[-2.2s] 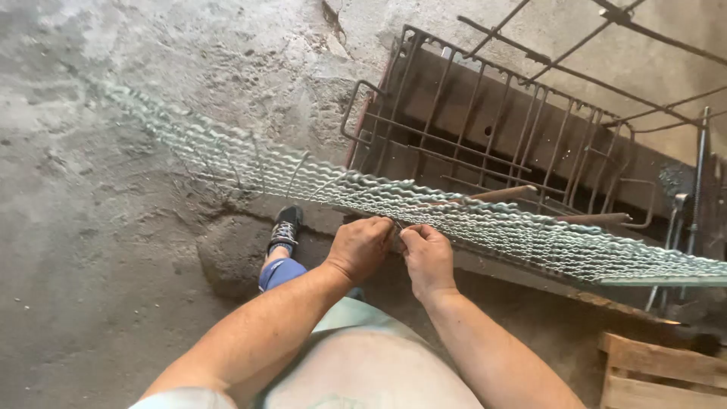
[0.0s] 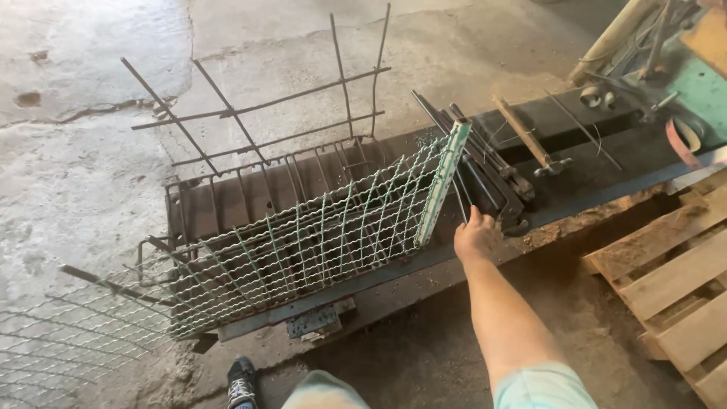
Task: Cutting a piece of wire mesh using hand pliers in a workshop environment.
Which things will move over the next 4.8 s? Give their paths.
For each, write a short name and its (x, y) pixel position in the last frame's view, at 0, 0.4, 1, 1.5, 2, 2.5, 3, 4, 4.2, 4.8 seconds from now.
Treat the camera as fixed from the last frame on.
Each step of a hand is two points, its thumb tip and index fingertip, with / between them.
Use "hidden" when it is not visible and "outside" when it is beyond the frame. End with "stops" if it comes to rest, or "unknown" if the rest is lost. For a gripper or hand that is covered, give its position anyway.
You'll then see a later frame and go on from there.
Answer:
long-handled metal pliers: (462, 199) (463, 201) (485, 252) (406, 359) (273, 382) (235, 370) (233, 380) (248, 370) stops
right hand: (463, 224)/(475, 210) (466, 233)/(477, 221) (458, 294)/(470, 276) (405, 385)/(410, 407) outside (243, 399)/outside outside (258, 399)/(263, 391) (254, 396)/(259, 389) (261, 401)/(266, 388)

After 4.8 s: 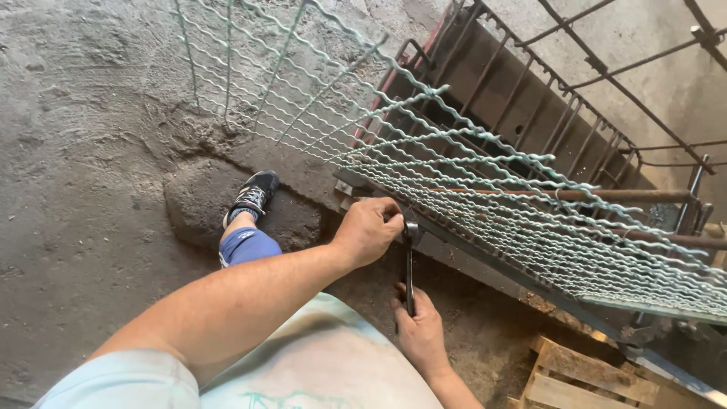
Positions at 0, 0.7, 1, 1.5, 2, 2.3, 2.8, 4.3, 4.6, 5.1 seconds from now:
long-handled metal pliers: (409, 273) (407, 269) (408, 270) (407, 270) (411, 274) (408, 273) (408, 273) (404, 262) (396, 287) (395, 278)
left hand: (399, 216)/(400, 225) (399, 214)/(398, 221) (400, 215)/(397, 220) (401, 215)/(398, 222) (400, 216)/(396, 225) (400, 214)/(401, 221) (430, 257)/(420, 260) (422, 260)/(414, 281) (418, 261)/(414, 283) (418, 283)/(403, 272)
right hand: (394, 301)/(395, 287) (394, 297)/(396, 280) (395, 297)/(399, 279) (392, 294)/(392, 284) (394, 293)/(395, 302) (391, 290)/(402, 280) (392, 291)/(398, 278) (370, 315)/(396, 283) (377, 346)/(363, 334) (360, 334)/(363, 337)

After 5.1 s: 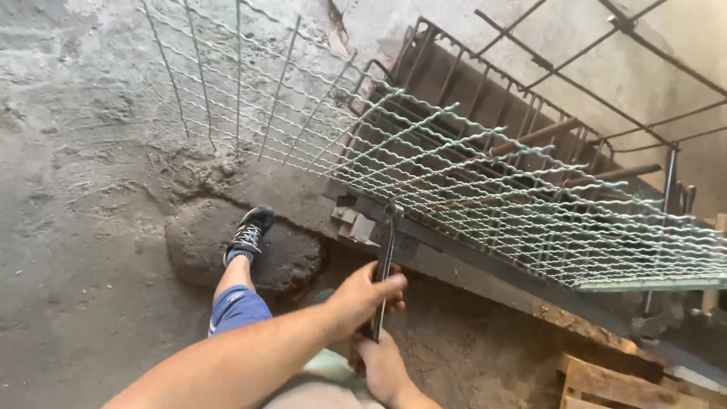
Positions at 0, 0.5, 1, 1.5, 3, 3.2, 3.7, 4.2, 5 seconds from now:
long-handled metal pliers: (383, 278) (364, 273) (365, 273) (361, 270) (360, 275) (360, 274) (342, 271) (368, 275) (401, 272)
left hand: (402, 278)/(390, 271) (383, 279)/(372, 290) (381, 272)/(364, 288) (373, 271)/(365, 286) (381, 273)/(366, 295) (374, 274)/(370, 296) (366, 283)/(358, 292) (376, 291)/(376, 293) (412, 343)/(411, 294)
right hand: (354, 340)/(357, 344) (340, 360)/(345, 332) (451, 269)/(460, 245) (448, 257)/(463, 230) (410, 308)/(402, 294) (390, 281)/(366, 267) (347, 249)/(353, 249) (357, 246)/(374, 247) (381, 237)/(392, 239)

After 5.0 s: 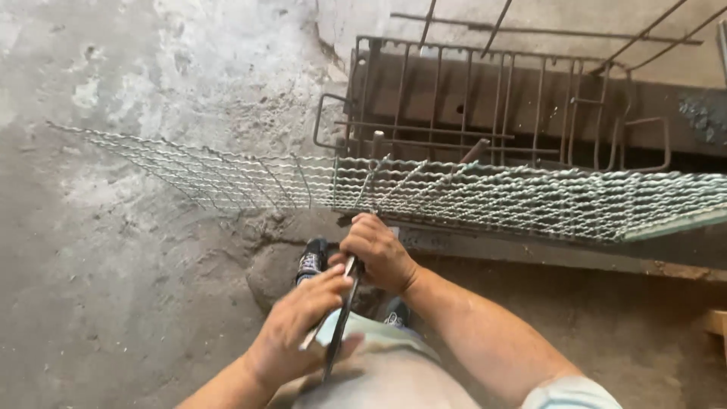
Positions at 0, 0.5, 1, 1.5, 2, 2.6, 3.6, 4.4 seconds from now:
long-handled metal pliers: (346, 286) (342, 274) (337, 266) (326, 256) (327, 294) (333, 313) (340, 313) (349, 300)
left hand: (359, 347)/(340, 306) (351, 291)/(336, 261) (353, 275)/(337, 241) (338, 265)/(321, 236) (333, 374)/(292, 314) (327, 359)/(327, 346) (347, 356)/(335, 318) (327, 335)/(352, 345)
right hand: (332, 259)/(346, 258) (343, 241)/(343, 241) (328, 243)/(319, 229) (322, 241)/(309, 226) (325, 282)/(314, 285) (337, 315)/(340, 307) (349, 309)/(354, 310) (337, 305)/(325, 305)

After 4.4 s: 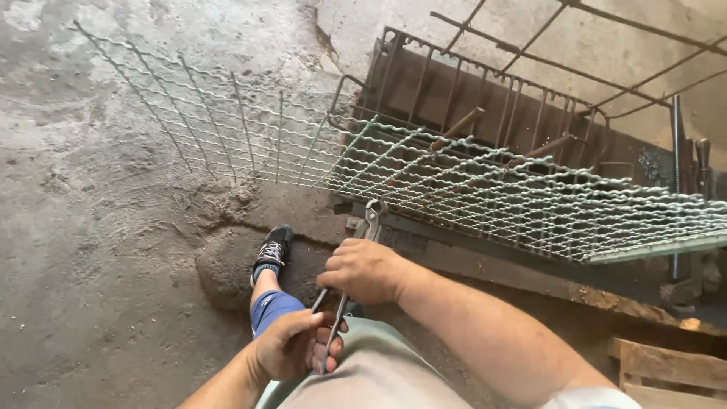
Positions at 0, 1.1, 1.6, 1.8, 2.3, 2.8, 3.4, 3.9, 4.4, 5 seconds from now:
long-handled metal pliers: (346, 284) (332, 274) (305, 285) (305, 286) (326, 277) (333, 265) (339, 254) (336, 254) (336, 258) (348, 264)
left hand: (319, 317)/(342, 330) (289, 334)/(309, 303) (265, 363)/(281, 357) (270, 363)/(293, 345) (275, 336)/(300, 325) (280, 329)/(302, 323) (285, 317)/(301, 312) (282, 320)/(300, 320) (312, 306)/(316, 313) (339, 329)/(339, 311)
right hand: (335, 288)/(322, 287) (368, 280)/(366, 269) (384, 218)/(369, 222) (372, 215)/(356, 224) (352, 249)/(345, 248) (358, 232)/(349, 247) (358, 227)/(346, 236) (354, 231)/(348, 238) (346, 247)/(334, 250) (343, 238)/(338, 261)

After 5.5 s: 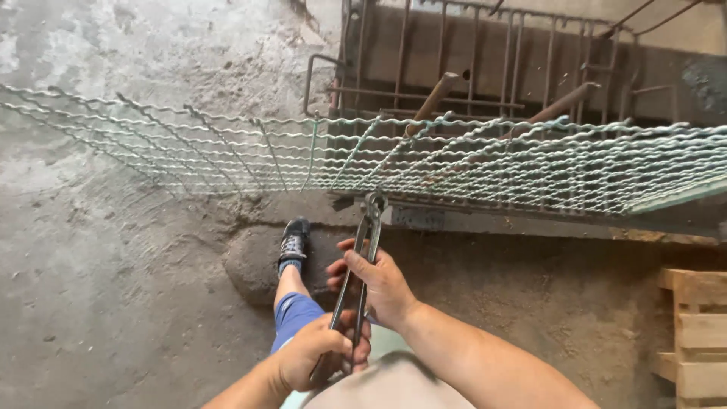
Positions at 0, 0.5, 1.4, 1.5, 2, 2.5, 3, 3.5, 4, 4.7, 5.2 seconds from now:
long-handled metal pliers: (358, 276) (367, 270) (373, 268) (374, 268) (380, 276) (376, 275) (375, 276) (380, 271) (379, 271) (397, 263) (392, 285)
left hand: (350, 347)/(366, 335) (381, 350)/(361, 301) (377, 350)/(373, 311) (380, 353)/(378, 314) (382, 333)/(401, 328) (377, 340)/(399, 344) (388, 353)/(393, 345) (387, 339)/(399, 328) (392, 324)/(402, 329) (370, 313)/(381, 309) (349, 313)/(356, 306)
right hand: (347, 252)/(342, 247) (354, 239)/(354, 262) (352, 242)/(362, 256) (354, 245)/(364, 254) (363, 246)/(371, 260) (367, 258)/(353, 255) (355, 265)/(367, 269) (359, 262)/(366, 268) (363, 282)/(360, 269) (392, 280)/(386, 260) (388, 296)/(378, 294)

